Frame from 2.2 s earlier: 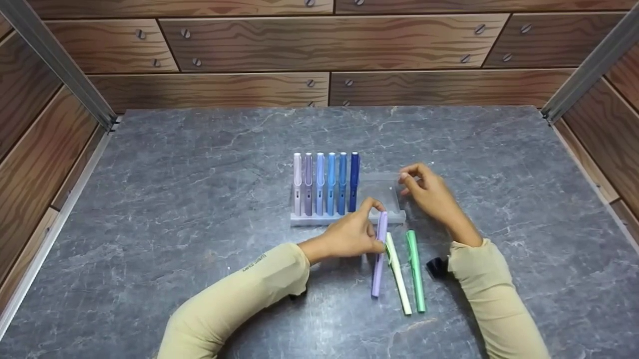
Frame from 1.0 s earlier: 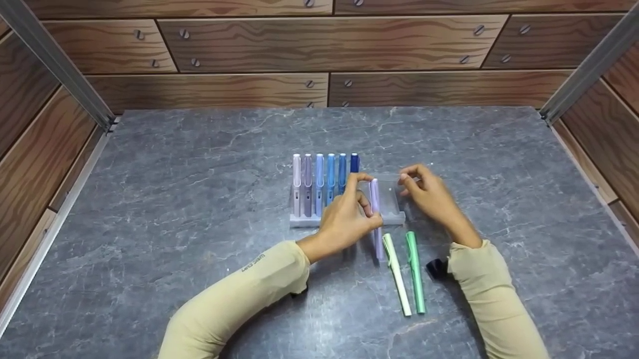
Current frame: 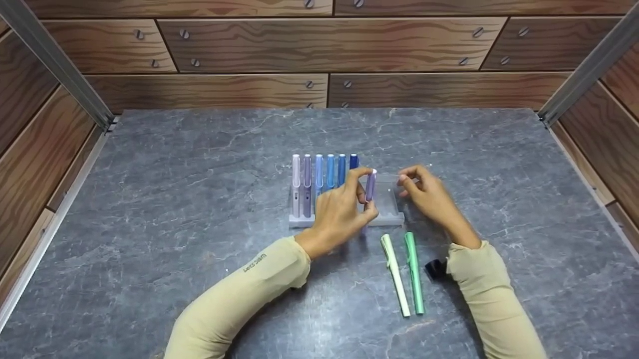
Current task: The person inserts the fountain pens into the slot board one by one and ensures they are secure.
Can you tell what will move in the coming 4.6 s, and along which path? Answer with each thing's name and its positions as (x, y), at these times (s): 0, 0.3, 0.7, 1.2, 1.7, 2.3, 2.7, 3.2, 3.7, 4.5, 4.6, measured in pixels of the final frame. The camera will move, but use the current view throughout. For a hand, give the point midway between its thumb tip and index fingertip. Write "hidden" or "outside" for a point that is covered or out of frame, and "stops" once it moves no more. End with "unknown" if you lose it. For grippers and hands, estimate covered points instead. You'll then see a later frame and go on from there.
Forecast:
lavender fountain pen: (369, 196) (371, 192) (370, 188) (370, 186) (370, 184) (369, 188) (369, 187) (367, 184) stops
left hand: (377, 192) (379, 189) (379, 186) (378, 183) (378, 180) (378, 184) (377, 182) (375, 179) (373, 178) (392, 202) (395, 210)

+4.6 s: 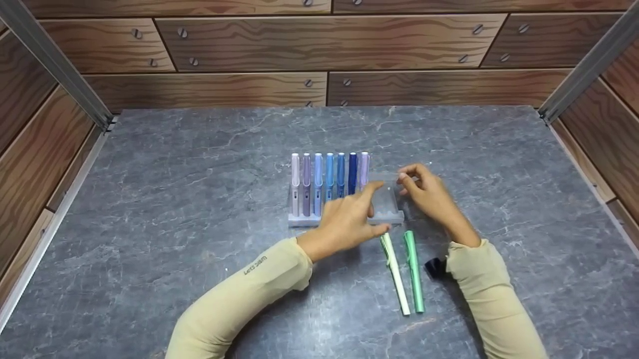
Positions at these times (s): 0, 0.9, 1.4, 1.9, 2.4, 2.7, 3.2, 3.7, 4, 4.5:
pale yellow-green fountain pen: (396, 274) (396, 274) (396, 274) (396, 274) (396, 274) (396, 274) (387, 269) (384, 265) stops
left hand: (395, 208) (397, 249) (394, 251) (392, 254) (392, 255) (391, 255) (390, 251) (394, 247) (398, 246) (400, 244)

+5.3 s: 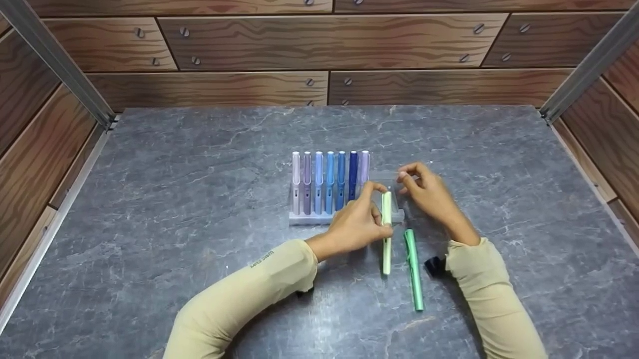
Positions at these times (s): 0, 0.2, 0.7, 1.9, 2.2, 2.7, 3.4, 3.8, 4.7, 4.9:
pale yellow-green fountain pen: (387, 233) (384, 221) (379, 196) (379, 180) stops
left hand: (396, 215) (391, 204) (387, 186) (388, 177) (389, 179) (388, 180) (387, 177) (388, 175) (412, 200) (416, 208)

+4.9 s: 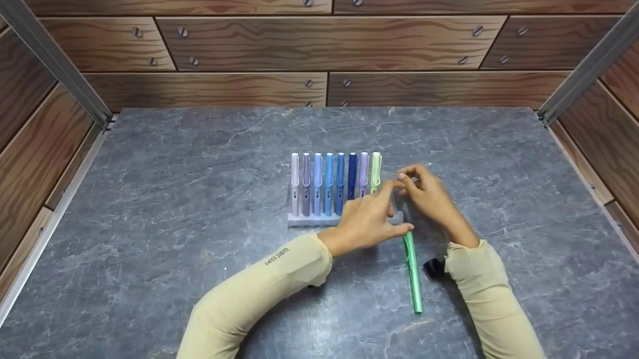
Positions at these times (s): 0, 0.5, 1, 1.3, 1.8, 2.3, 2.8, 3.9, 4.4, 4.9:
green fountain pen: (413, 272) (413, 272) (413, 272) (413, 272) (413, 272) (413, 272) (413, 272) (406, 264) (404, 256) (401, 240)
left hand: (415, 210) (420, 229) (420, 243) (419, 248) (417, 251) (415, 252) (414, 253) (418, 244) (419, 237) (415, 221)

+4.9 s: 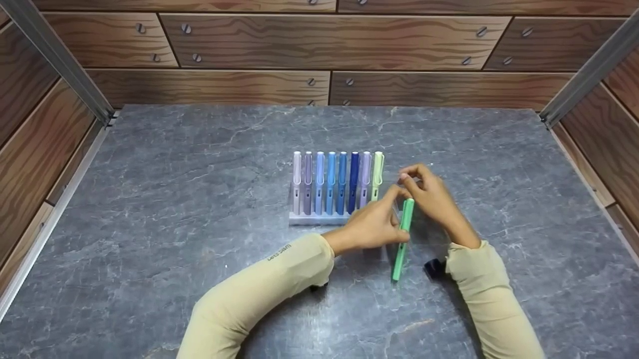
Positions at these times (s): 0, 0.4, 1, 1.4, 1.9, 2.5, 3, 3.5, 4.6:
green fountain pen: (402, 240) (399, 224) (391, 196) (392, 187) (393, 181) stops
left hand: (416, 222) (409, 207) (400, 185) (400, 181) (401, 177) stops

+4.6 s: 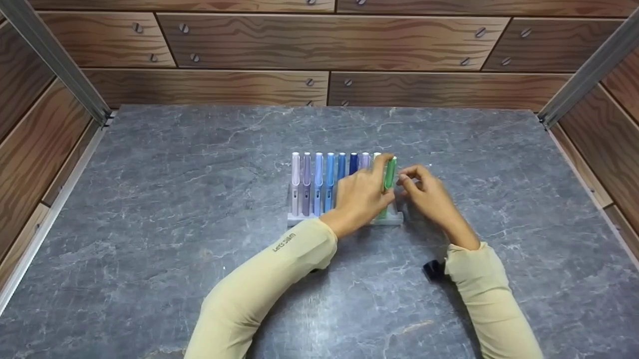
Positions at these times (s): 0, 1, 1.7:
left hand: (397, 177) (399, 176) (379, 163)

